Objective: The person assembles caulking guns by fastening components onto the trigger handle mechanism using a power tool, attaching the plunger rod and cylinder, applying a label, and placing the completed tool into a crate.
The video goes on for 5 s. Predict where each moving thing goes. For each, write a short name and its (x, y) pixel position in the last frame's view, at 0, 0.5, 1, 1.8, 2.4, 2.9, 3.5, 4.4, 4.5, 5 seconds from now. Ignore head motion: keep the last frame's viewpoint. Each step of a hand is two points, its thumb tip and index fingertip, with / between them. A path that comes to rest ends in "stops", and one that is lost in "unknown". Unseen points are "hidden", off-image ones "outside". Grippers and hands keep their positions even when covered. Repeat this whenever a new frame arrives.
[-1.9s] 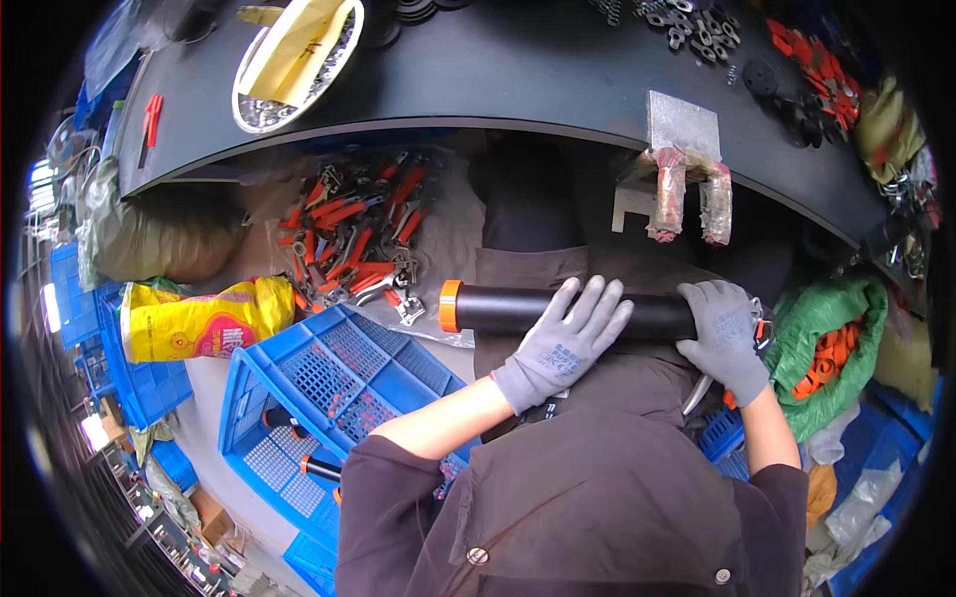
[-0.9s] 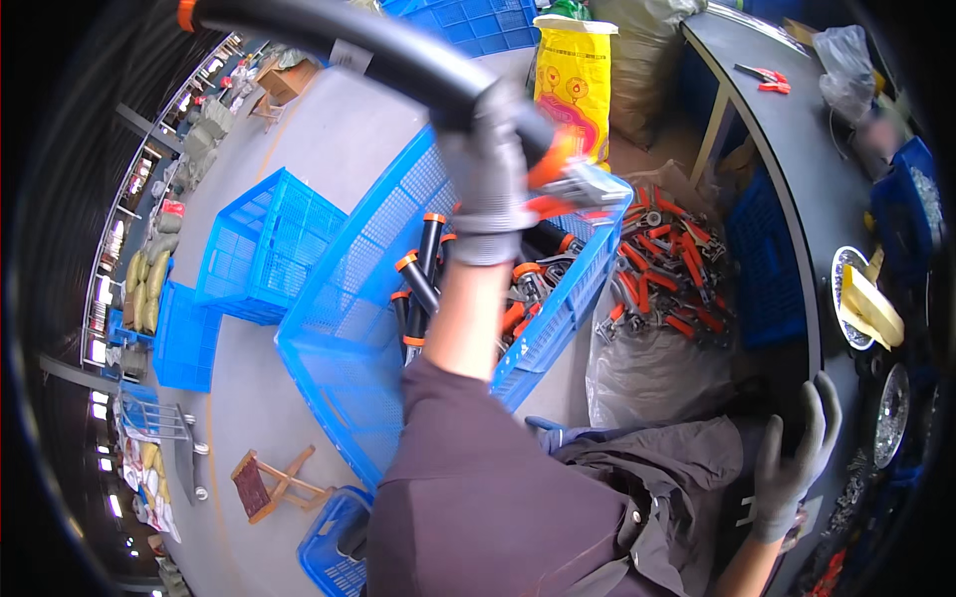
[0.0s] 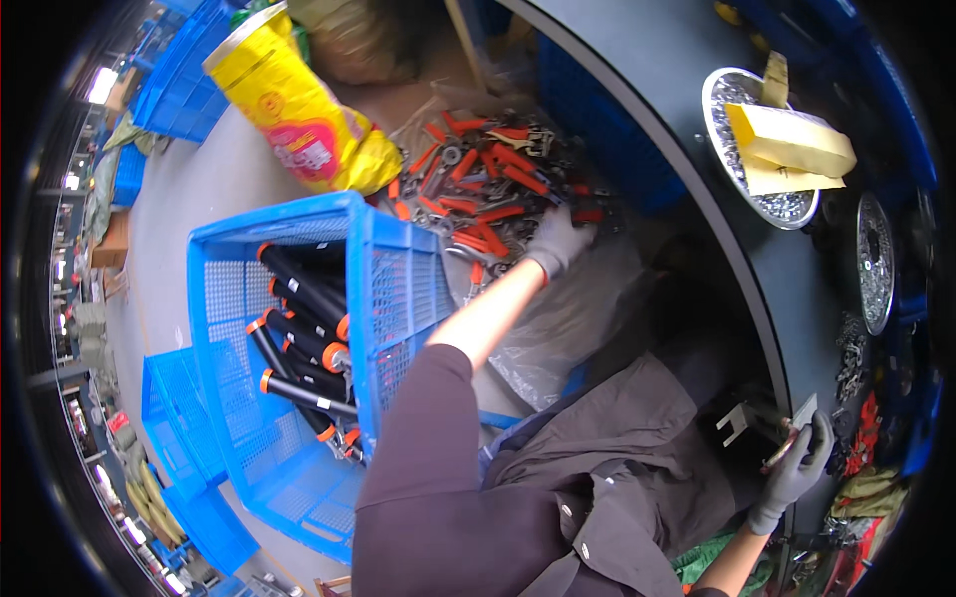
clear plastic bag with pile of orange handles: (515, 239) (485, 233) (514, 226) (556, 256) (570, 252) stops
metal trigger handle with orange grip: hidden hidden hidden hidden hidden hidden (688, 369) (837, 405) (845, 415) (852, 443)
left hand: (593, 226)/(576, 207) (570, 303)/(556, 299) (585, 282)/(564, 277) (572, 356)/(570, 347) (589, 313)/(588, 304) (609, 297)/(598, 291) (658, 411)/(669, 392) (839, 423)/(836, 404) (855, 414)/(851, 400) (846, 464)/(855, 435)
right hand: (810, 434)/(820, 416) (787, 441)/(791, 428) (778, 425)/(787, 412) (770, 428)/(777, 418) (779, 441)/(781, 428) (773, 449)/(776, 438) (740, 470)/(782, 441) (826, 416)/(833, 417) (824, 416)/(831, 417) (845, 488)/(845, 488)

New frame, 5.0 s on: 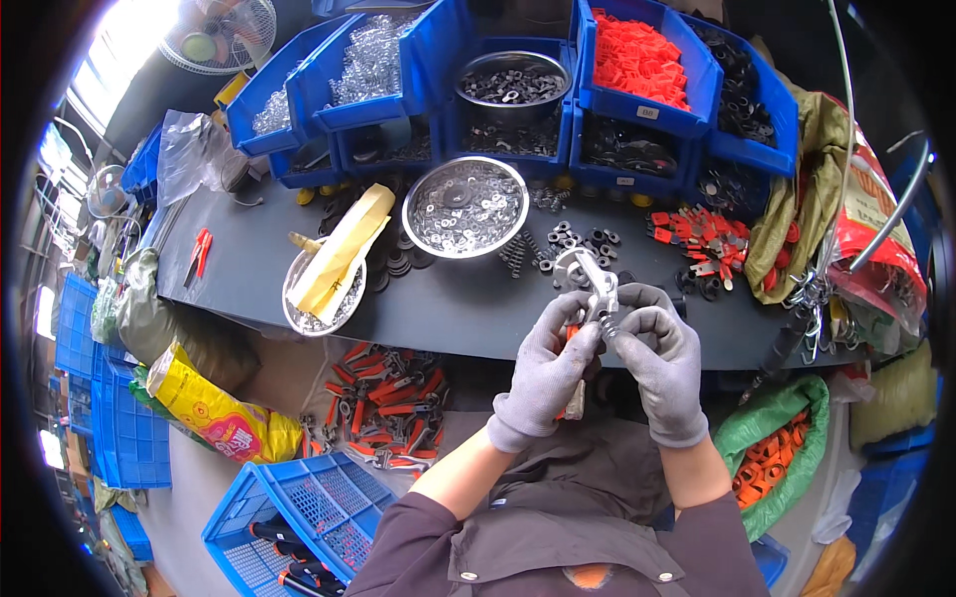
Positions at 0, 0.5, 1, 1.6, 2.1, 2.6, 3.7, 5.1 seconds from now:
metal trigger handle with orange grip: (583, 310) (602, 313) (614, 310) (607, 300) (606, 307) (597, 296) (568, 304) (542, 313)
small coil spring: (608, 324) (626, 333) (629, 335) (624, 312) (629, 326) (622, 315) hidden hidden
orange-tipped release lever: hidden hidden (735, 270) (740, 279) (639, 348) (627, 326) (584, 260) (537, 329)
left hand: (593, 328)/(590, 298) (608, 345)/(601, 310) (610, 337)/(612, 306) (610, 314)/(610, 290) (618, 327)/(610, 305) (615, 320)/(603, 293) (576, 293)/(600, 251) (548, 354)/(559, 301)
right hand: (614, 341)/(618, 340) (632, 343)/(630, 340) (728, 278)/(729, 273) (736, 289)/(743, 284) (645, 368)/(652, 356) (632, 342)/(635, 335) (591, 316)/(570, 278) (588, 294)/(584, 282)

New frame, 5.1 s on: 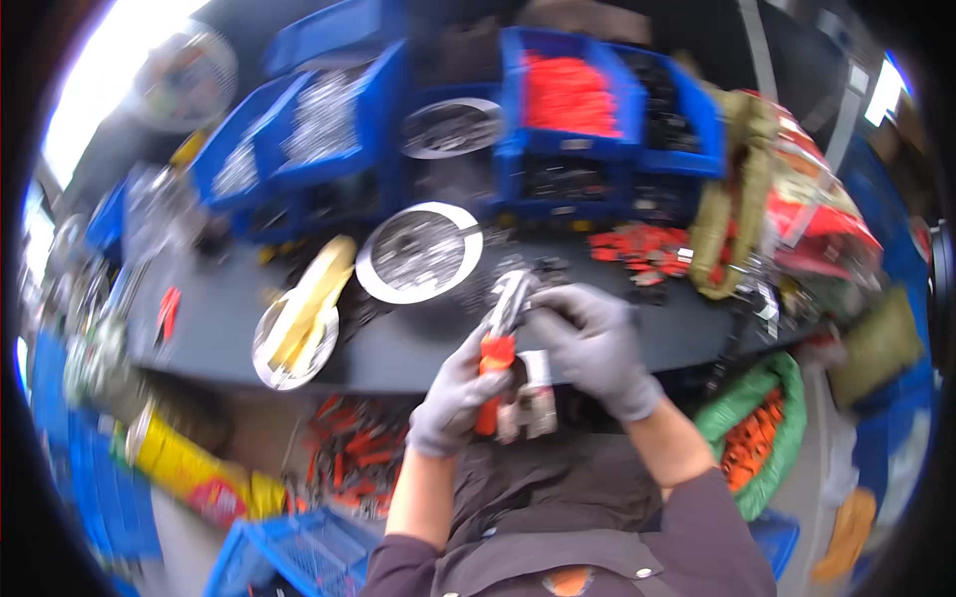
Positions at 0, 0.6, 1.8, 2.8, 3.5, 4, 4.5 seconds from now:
metal trigger handle with orange grip: (500, 336) (586, 354) (526, 317) (480, 310) (490, 476) (520, 443) (521, 442)
orange-tipped release lever: (497, 351) (574, 378) (536, 307) (518, 324) hidden hidden hidden
steel plunger rod: hidden hidden (650, 370) (601, 383) (567, 423) hidden hidden
left hand: (510, 369)/(515, 325) (586, 400)/(577, 344) (547, 333)/(530, 288) (506, 349)/(484, 300) (516, 518)/(539, 483) (518, 479)/(523, 465) (485, 307)/(474, 299)
right hand: (539, 313)/(534, 303) (779, 287)/(787, 278) (690, 412)/(667, 385) (615, 406)/(598, 376) (570, 425)/(574, 421) (553, 450)/(553, 433) (730, 459)/(723, 457)

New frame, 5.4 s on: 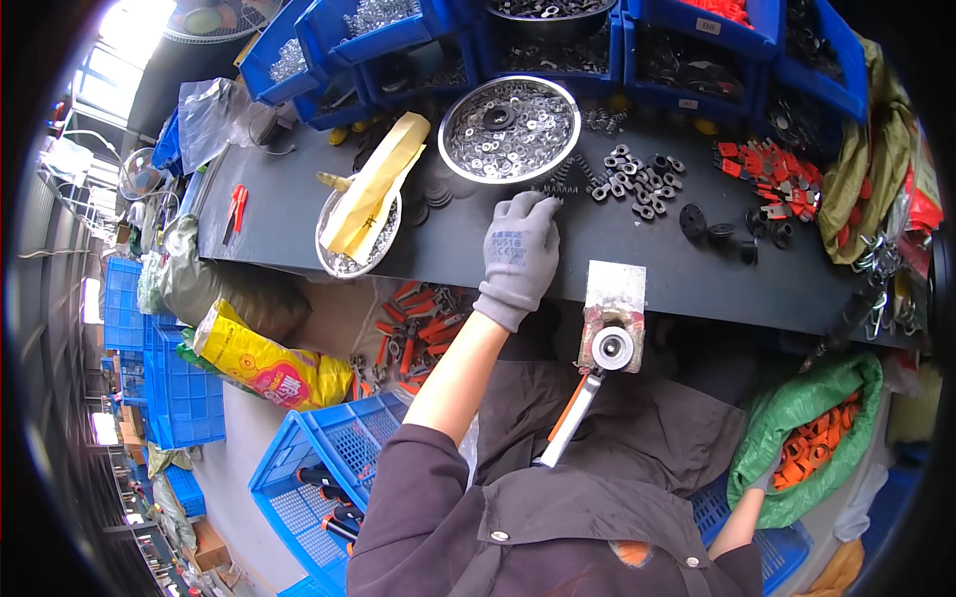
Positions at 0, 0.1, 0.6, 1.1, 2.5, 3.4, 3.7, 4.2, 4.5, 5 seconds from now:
dark coil spring: (556, 182) (556, 182) (539, 197) (624, 352) hidden hidden hidden hidden hidden hidden
orange collar ring: hidden hidden hidden hidden (830, 396) (613, 349) (624, 350) (622, 349) (624, 351) (629, 353)
black rubber gasket: (499, 116) (499, 116) (499, 116) (499, 116) (488, 126) (611, 351) (619, 350) stops
black flanged plug with holes: (693, 224) (693, 224) (693, 224) (693, 224) (693, 224) (693, 224) (694, 215) (697, 295) (653, 331) (646, 334)
left hand: (551, 222)/(554, 204) (548, 216)/(556, 200) (541, 223)/(543, 204) (602, 352)/(617, 331) (516, 136)/(494, 134) (622, 388)/(611, 300) (627, 389)/(637, 315) (626, 389)/(637, 313) (636, 394)/(639, 304) (639, 381)/(645, 315)
right hand: (772, 441)/(767, 425) (771, 442)/(766, 426) (772, 441)/(769, 423) (775, 442)/(771, 424) (825, 403)/(831, 400) (641, 326)/(638, 296) (701, 228)/(689, 198) (700, 309)/(704, 279) (666, 352)/(664, 332) (653, 358)/(654, 336)

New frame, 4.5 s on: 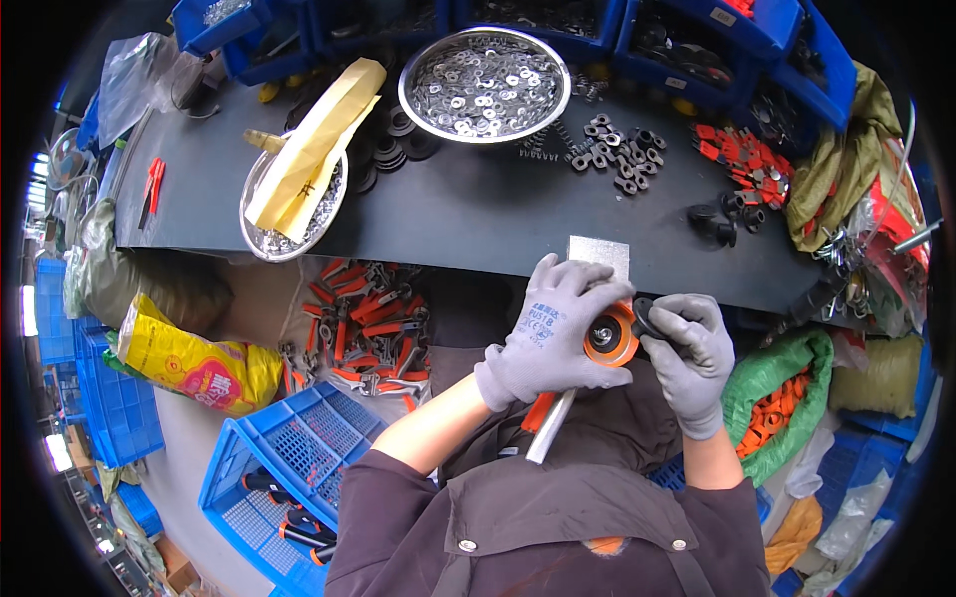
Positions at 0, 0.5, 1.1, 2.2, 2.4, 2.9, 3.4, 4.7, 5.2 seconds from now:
pneumatic screwdriver: (814, 301) (814, 301) (814, 301) (814, 301) (814, 301) (805, 369) (763, 345) (739, 343) (735, 311)
black flanged plug with holes: (647, 316) (640, 320) (614, 325) (590, 334) (589, 334) (608, 329) stops
left hand: (621, 380)/(624, 285) (623, 366)/(629, 298) (625, 363)/(629, 295) (598, 366)/(607, 297) (597, 366)/(605, 298) (617, 365)/(624, 297) stops
right hand: (653, 337)/(656, 316) (640, 343)/(646, 321) (625, 358)/(618, 329) (644, 335)/(654, 308) (799, 274)/(843, 293) (804, 376)/(825, 308) (753, 347)/(782, 266) (671, 338)/(714, 269) (698, 311)/(721, 229)

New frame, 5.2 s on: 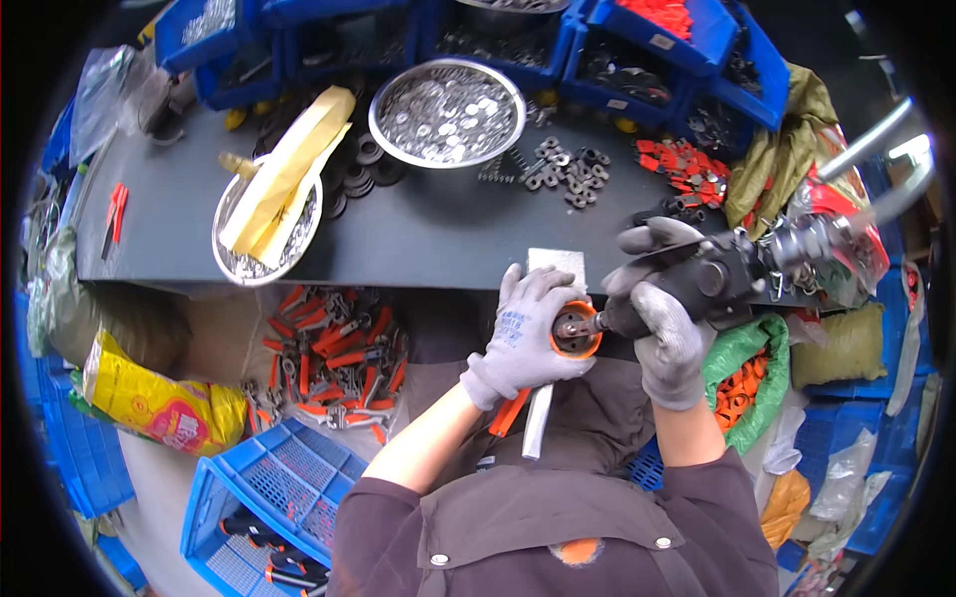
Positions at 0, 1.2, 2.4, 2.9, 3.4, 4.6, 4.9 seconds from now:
pneumatic screwdriver: (687, 291) (757, 273) stops
red plunger disc: hidden hidden hidden (734, 210) (611, 262) (621, 308) (605, 326)
left hand: (586, 361)/(581, 301) (578, 363)/(579, 304) (420, 115)/(415, 102) (585, 279)/(578, 269) (607, 326)/(611, 309) (249, 253)/(239, 255) (243, 252)/(238, 251)
right hand: (655, 295)/(667, 225) (487, 341)/(484, 317) (750, 191)/(758, 190) (740, 211)/(738, 201) (619, 242)/(619, 232) (627, 333)/(628, 279) (603, 361)/(604, 303)

